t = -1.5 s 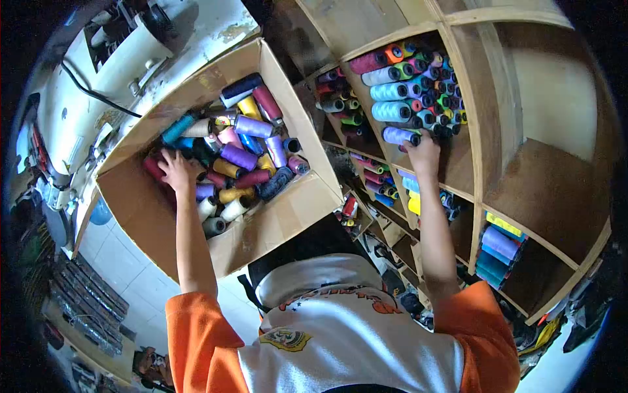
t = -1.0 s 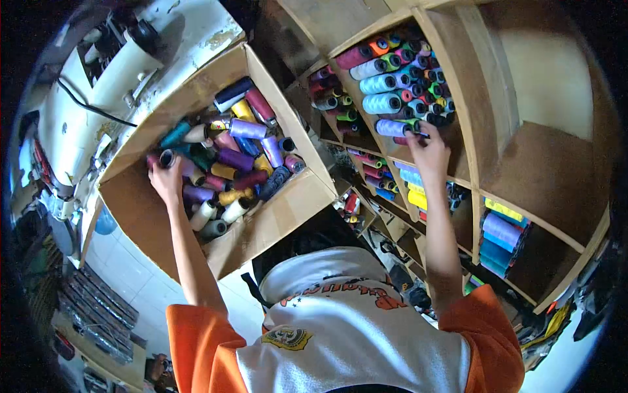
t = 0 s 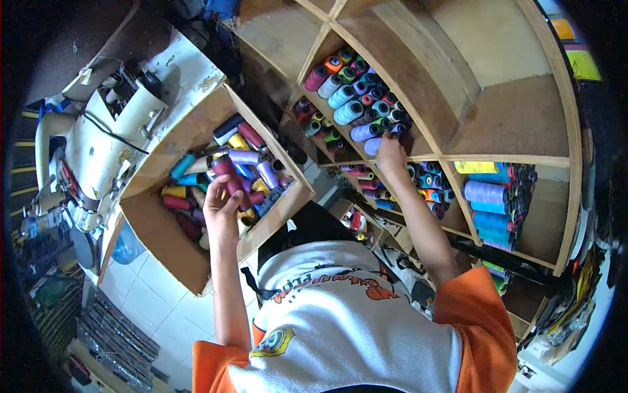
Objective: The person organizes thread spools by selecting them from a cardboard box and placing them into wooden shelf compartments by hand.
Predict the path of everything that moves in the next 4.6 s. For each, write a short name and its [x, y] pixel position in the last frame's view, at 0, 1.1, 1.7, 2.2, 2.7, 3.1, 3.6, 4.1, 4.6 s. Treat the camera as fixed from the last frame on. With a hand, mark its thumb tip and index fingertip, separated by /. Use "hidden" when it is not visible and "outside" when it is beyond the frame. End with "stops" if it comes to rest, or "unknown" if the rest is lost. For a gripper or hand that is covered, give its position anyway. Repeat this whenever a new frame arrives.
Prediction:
slim maroon thread spool: [229, 177] [298, 167] [441, 4] outside stops
white thread spool: [211, 235] [211, 235] [211, 235] hidden hidden hidden [214, 203] [280, 164] [304, 166]
deep purple thread spool: [235, 184] [235, 184] [235, 184] [235, 184] [235, 184] [235, 184] [235, 184] [235, 184] [234, 165]
large maroon thread spool: [248, 200] [248, 200] [248, 200] [248, 200] [248, 200] [248, 200] [248, 200] [248, 200] [236, 189]
left hand: [241, 193]/[227, 175] [302, 180]/[276, 140] [223, 177]/[209, 167] [205, 219]/[191, 221] [211, 215]/[198, 210] [214, 223]/[206, 219] [220, 196]/[221, 194] [249, 208]/[228, 188] [239, 190]/[232, 175]
right hand: [379, 149]/[386, 138] [333, 204]/[324, 177] [443, 1]/[459, 1] outside outside [381, 29]/[387, 23] [243, 206]/[238, 180] [291, 166]/[292, 154] [315, 170]/[316, 157]

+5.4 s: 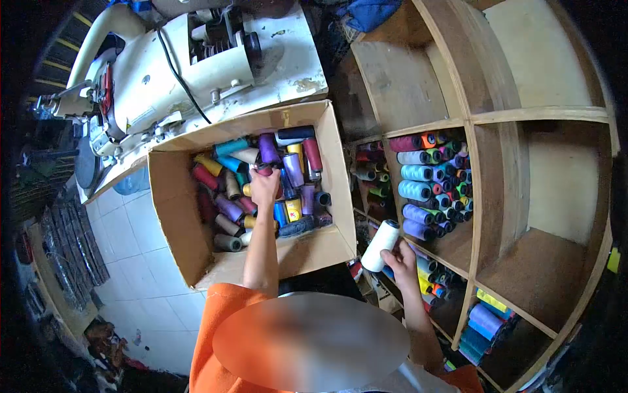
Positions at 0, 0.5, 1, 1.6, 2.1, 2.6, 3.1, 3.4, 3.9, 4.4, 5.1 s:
white thread spool: [380, 246] [386, 244] [549, 181] [545, 143] stops
deep purple thread spool: [269, 149] hidden hidden hidden [293, 180] [430, 230] [541, 159] stops
large maroon thread spool: [265, 173] hidden hidden hidden [275, 209] [397, 257] [331, 229] [307, 226] [299, 224] [339, 271] [334, 264]
small gold thread spool: hidden hidden hidden hidden hidden hidden hidden hidden hidden [414, 235] [530, 197]
left hand: [277, 172]/[254, 172] [276, 147]/[254, 145] [277, 140]/[264, 140] [275, 144]/[266, 147] [289, 181]/[292, 168] [430, 259]/[433, 211] [353, 216]/[347, 184] [325, 210]/[316, 184] [314, 207]/[303, 180] [356, 287]/[384, 200] [358, 279]/[388, 170]
right hand: [383, 253]/[386, 237] [388, 251]/[392, 236] [547, 188]/[555, 183] [540, 135]/[545, 145] [527, 169]/[526, 163] [443, 269]/[440, 240] [541, 156]/[546, 164] [540, 156]/[543, 163] [547, 141]/[567, 146] [463, 249]/[479, 195] [526, 211]/[531, 202]

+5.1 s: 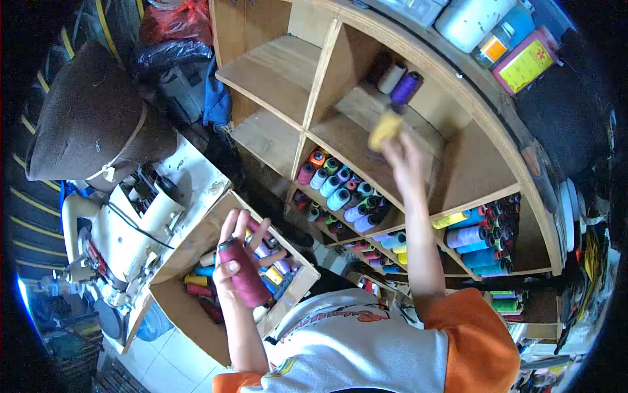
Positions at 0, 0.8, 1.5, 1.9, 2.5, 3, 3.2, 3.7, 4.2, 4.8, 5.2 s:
large maroon thread spool: [243, 273] [253, 267] [435, 111] [432, 104] stops
small gold thread spool: [387, 129] [420, 95] stops
teal thread spool: [220, 267] [220, 267] [220, 267] [220, 267] [220, 267] [220, 267] [221, 265] [241, 261] [242, 268] [279, 269] [322, 274]
beige thread spool: hidden hidden hidden hidden [207, 258] [207, 258] [207, 258] [210, 258] [207, 268] [221, 258] [247, 257]
bright blue thread spool: hidden hidden hidden hidden [205, 269] [205, 269] [205, 269] [205, 269] [212, 280] [219, 277] [244, 266]
yellow thread spool: [196, 280] [196, 280] [196, 280] [196, 280] [196, 280] [196, 280] [196, 278] [202, 276] [199, 267] [216, 264] [239, 262]
hot pink thread spool: [198, 290] [198, 290] [198, 290] [198, 290] [198, 290] [199, 290] [198, 290] [205, 287] [207, 284] [211, 287] [270, 287]
left hand: [237, 268]/[236, 211] [235, 244]/[239, 222] [282, 175]/[246, 150] [224, 254]/[209, 242] [214, 298]/[202, 301] [201, 273]/[194, 281] [193, 271]/[194, 283] [202, 275]/[199, 276] [204, 272]/[207, 268] [214, 292]/[215, 259] [232, 282]/[249, 244]
right hand: [381, 143]/[389, 131] [411, 96]/[419, 101] [425, 112]/[431, 111] [419, 104]/[428, 107] [404, 101]/[419, 98] [246, 270]/[240, 256] [221, 269]/[223, 254] [219, 265]/[218, 250] [214, 277]/[217, 267] [235, 274]/[229, 258] [253, 282]/[270, 245]

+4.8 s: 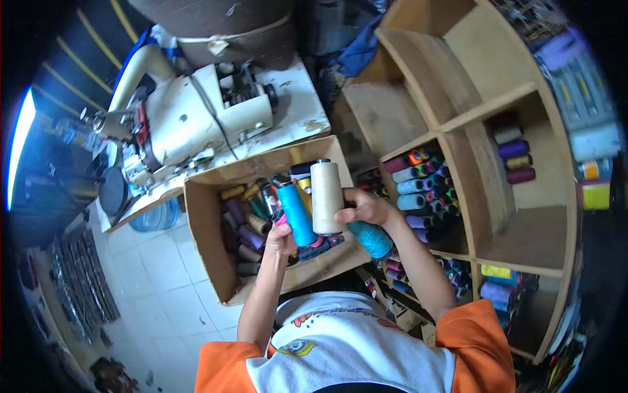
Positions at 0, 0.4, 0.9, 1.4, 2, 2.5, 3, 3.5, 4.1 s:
teal thread spool: [371, 238] [419, 261] [434, 252] [435, 246] [521, 186] [522, 189] [528, 190] stops
beige thread spool: [327, 197] [364, 213] [384, 213] [390, 214] [393, 202] [392, 190] [419, 191] [494, 185] [528, 202]
bright blue thread spool: [296, 213] [336, 218] [338, 223] [348, 229] [345, 217] [346, 209] [375, 205] [418, 217] [406, 200]
yellow thread spool: [306, 199] [332, 211] [359, 222] [368, 230] [364, 217] [362, 208] [388, 207] [418, 218] [403, 203]
hot pink thread spool: [282, 219] [349, 251] [352, 257] [355, 263] [356, 255] [356, 245] [378, 241] [409, 252] [394, 237]
left hand: [290, 228]/[301, 193] [323, 227]/[347, 198] [317, 224]/[349, 196] [323, 229]/[351, 200] [316, 217]/[348, 187] [314, 206]/[348, 180] [344, 199]/[365, 175] [392, 215]/[412, 174] [376, 200]/[400, 163]
right hand: [336, 221]/[321, 201] [370, 240]/[386, 212] [399, 222]/[395, 190] [403, 207]/[400, 182] [533, 181]/[540, 179] [538, 180]/[544, 182] [503, 175]/[494, 170] [494, 190]/[480, 187] [518, 197]/[520, 206]

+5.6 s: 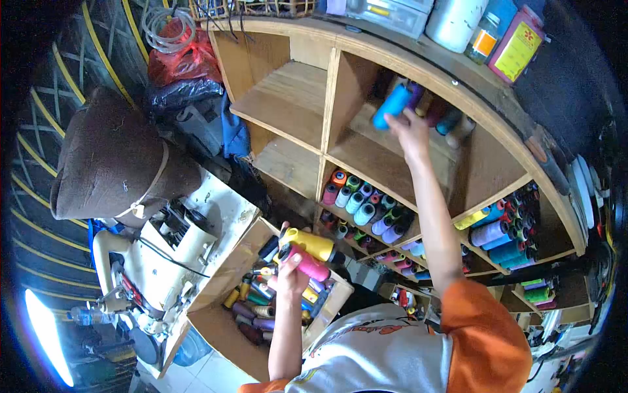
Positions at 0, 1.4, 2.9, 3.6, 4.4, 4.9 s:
yellow thread spool: [310, 245] [337, 231] [378, 95] stops
hot pink thread spool: [306, 263] [323, 260] [315, 236] [372, 100] stops
gold spool with loose thread: hidden hidden hidden [291, 320] [300, 317] [295, 306]
left hand: [299, 257]/[291, 225] [322, 259]/[307, 212] [281, 248]/[289, 221] [269, 297]/[264, 294] [302, 329]/[304, 314] [283, 305]/[275, 295]
right hand: [384, 114]/[390, 111] [347, 233]/[338, 228] [336, 246]/[333, 224] [372, 92]/[383, 84] [370, 175]/[377, 158] [318, 282]/[314, 268]

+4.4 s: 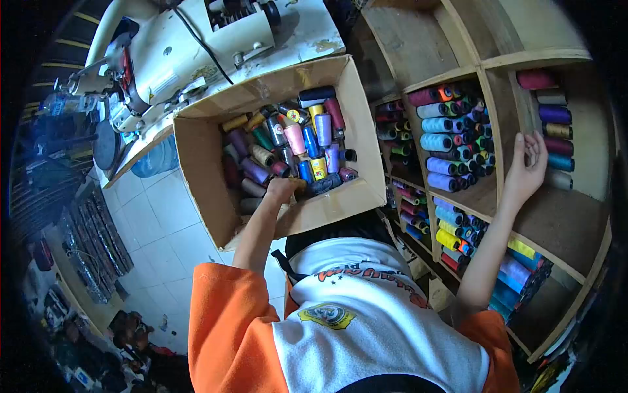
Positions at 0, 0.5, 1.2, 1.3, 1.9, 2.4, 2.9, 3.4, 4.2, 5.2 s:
cream thread spool: hidden [300, 166] [440, 162] [468, 167] [542, 84] [564, 96] hidden hidden hidden hidden
gold spool with loose thread: [294, 186] [299, 171] [306, 149] [305, 145] [316, 109] [492, 103] [537, 81] [531, 81] stops
light violet thread spool: [323, 130] [323, 130] [323, 130] [323, 130] [323, 130] [323, 130] [323, 130] [323, 130] [316, 127] [368, 128]
left hand: [289, 200]/[301, 186] [295, 165]/[293, 148] [304, 138]/[294, 135] [315, 141]/[306, 137] [300, 108]/[304, 105] [484, 111]/[481, 93] [412, 103]/[396, 83] [282, 127]/[278, 123] [320, 129]/[303, 123] [335, 129]/[343, 118]
right hand: [521, 135]/[534, 131] [376, 174]/[382, 155] [442, 176]/[445, 160] [470, 186]/[477, 166] [537, 80]/[551, 84] [518, 137]/[522, 110] [544, 77]/[547, 82] [534, 99]/[557, 107] [398, 150]/[397, 134] [369, 159]/[369, 140]

